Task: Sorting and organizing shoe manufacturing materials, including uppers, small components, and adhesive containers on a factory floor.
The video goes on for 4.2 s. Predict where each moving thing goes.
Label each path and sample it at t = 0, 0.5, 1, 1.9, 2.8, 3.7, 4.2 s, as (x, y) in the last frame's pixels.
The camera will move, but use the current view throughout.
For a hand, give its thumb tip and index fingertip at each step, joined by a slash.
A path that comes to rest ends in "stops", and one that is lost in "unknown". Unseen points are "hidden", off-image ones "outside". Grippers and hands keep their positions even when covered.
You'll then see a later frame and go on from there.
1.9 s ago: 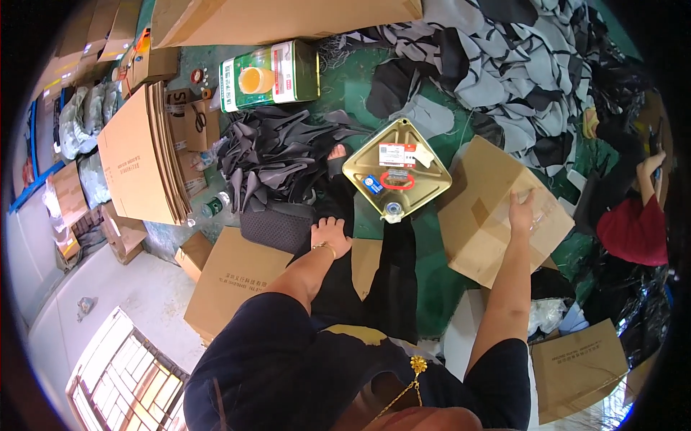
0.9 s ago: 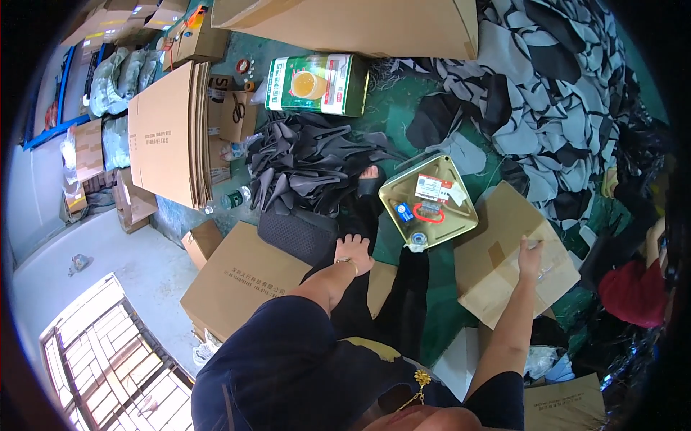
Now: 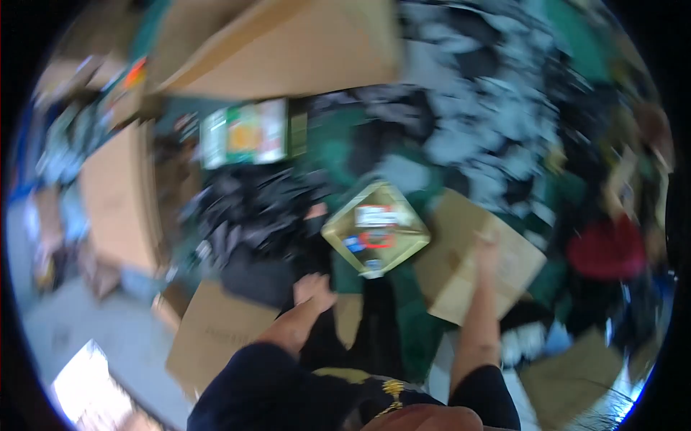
left hand: (331, 291)/(324, 281) (322, 291)/(316, 274) (322, 293)/(315, 276) (326, 292)/(317, 277) (269, 158)/(254, 133) (303, 261)/(294, 237) (312, 296)/(303, 272)
right hand: (476, 235)/(493, 231) (541, 164)/(584, 177) (487, 226)/(509, 220) (478, 242)/(489, 238) (476, 244)/(486, 240) (472, 236)/(473, 240) (456, 245)/(456, 245)

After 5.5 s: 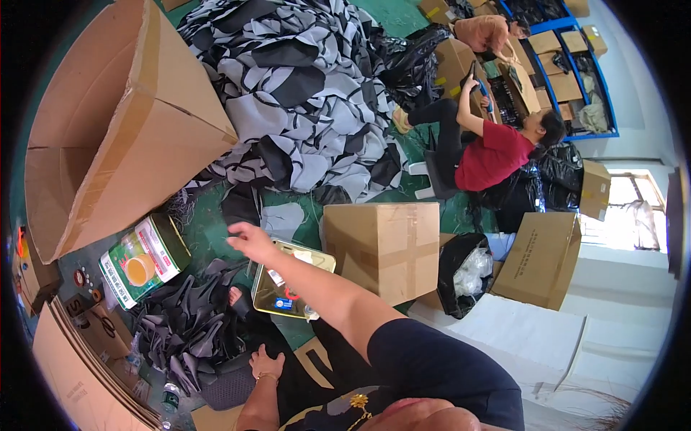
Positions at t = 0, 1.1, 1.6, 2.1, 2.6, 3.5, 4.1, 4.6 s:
small white scrap: (303, 256) (312, 252) (312, 259) (277, 238) (278, 239) (272, 241) hidden hidden
right hand: (229, 243)/(231, 235) (319, 251)/(322, 254) (317, 253)/(322, 255) (283, 233)/(288, 228) (284, 239)/(294, 222) (271, 240)/(269, 224) (157, 236)/(141, 238) (147, 234)/(135, 234)

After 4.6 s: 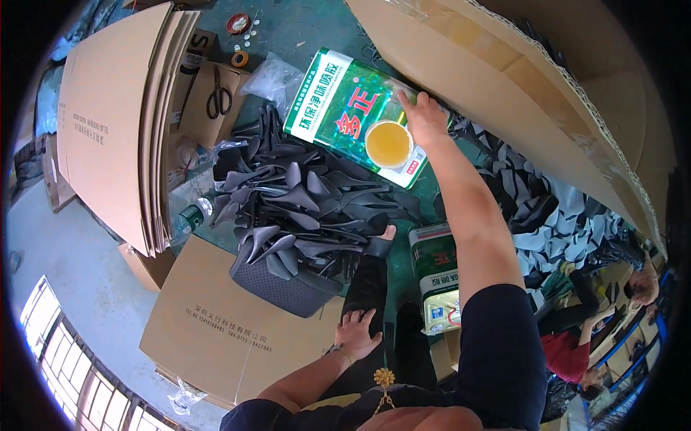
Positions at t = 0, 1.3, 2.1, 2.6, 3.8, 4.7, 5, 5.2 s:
gold-topped adhesive can with red handle: (437, 282) (437, 282) (437, 282) (437, 282) (446, 334) (419, 417) (410, 407) (403, 398)
left hand: (378, 335)/(372, 310) (374, 337)/(371, 315) (380, 336)/(375, 316) (377, 337)/(372, 317) (364, 329)/(363, 308) (392, 308)/(386, 299) (431, 309)/(426, 301) (447, 304)/(439, 300)
right hand: (415, 115)/(400, 92) (537, 326)/(534, 325) (522, 346)/(525, 339) (473, 314)/(473, 307) (419, 344)/(423, 341) (404, 406)/(399, 404) (398, 395)/(392, 394) (391, 386)/(386, 386)

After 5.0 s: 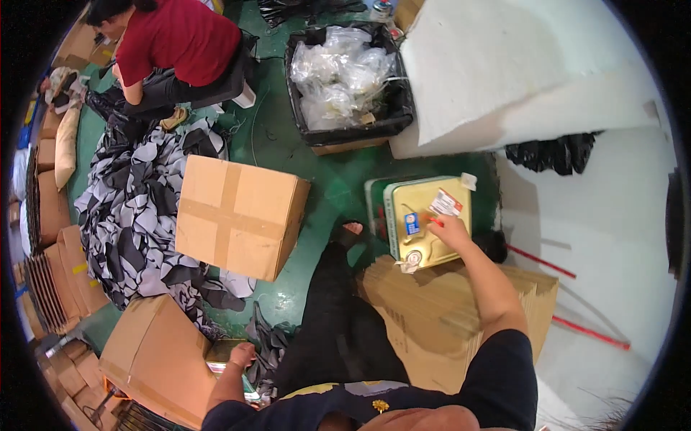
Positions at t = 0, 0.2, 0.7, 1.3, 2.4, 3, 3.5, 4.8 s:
gold-topped adhesive can with red handle: (423, 221) (440, 198) (455, 181) (437, 192) hidden hidden hidden hidden
taped cardboard box: (240, 217) (240, 217) (240, 217) (240, 217) (414, 260) (458, 202) (475, 201) hidden
left hand: (252, 346)/(253, 348) (244, 332)/(247, 338) (259, 332)/(262, 336) (206, 279)/(188, 274) (322, 325)/(304, 293) (410, 289)/(394, 253) (424, 289)/(411, 257) (298, 422)/(289, 417)
right hand: (428, 227)/(437, 228) (445, 206)/(451, 208) (459, 201)/(464, 198) (319, 263)/(327, 254) (468, 346)/(479, 325) (524, 243)/(548, 232) (542, 256)/(553, 247) (285, 275)/(274, 270)

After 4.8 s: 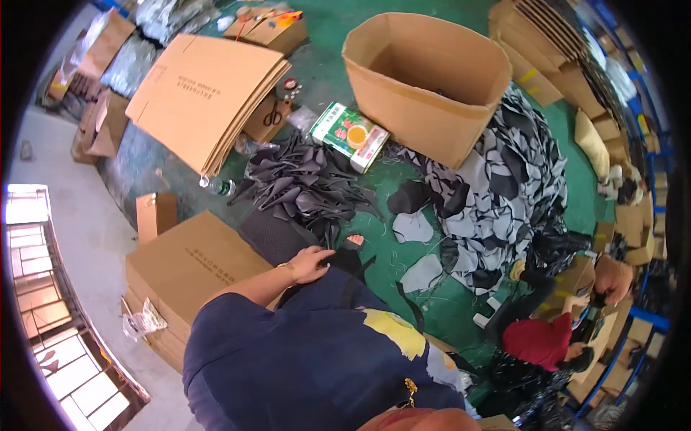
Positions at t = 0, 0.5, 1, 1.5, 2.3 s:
left hand: (327, 269)/(330, 253) (321, 269)/(327, 267) (319, 314)/(324, 314) (339, 322)/(335, 315) (316, 364)/(316, 353)
right hand: (416, 344)/(421, 335) (440, 299)/(440, 290) (444, 277)/(441, 272) (460, 273)/(461, 272) (442, 256)/(446, 251)

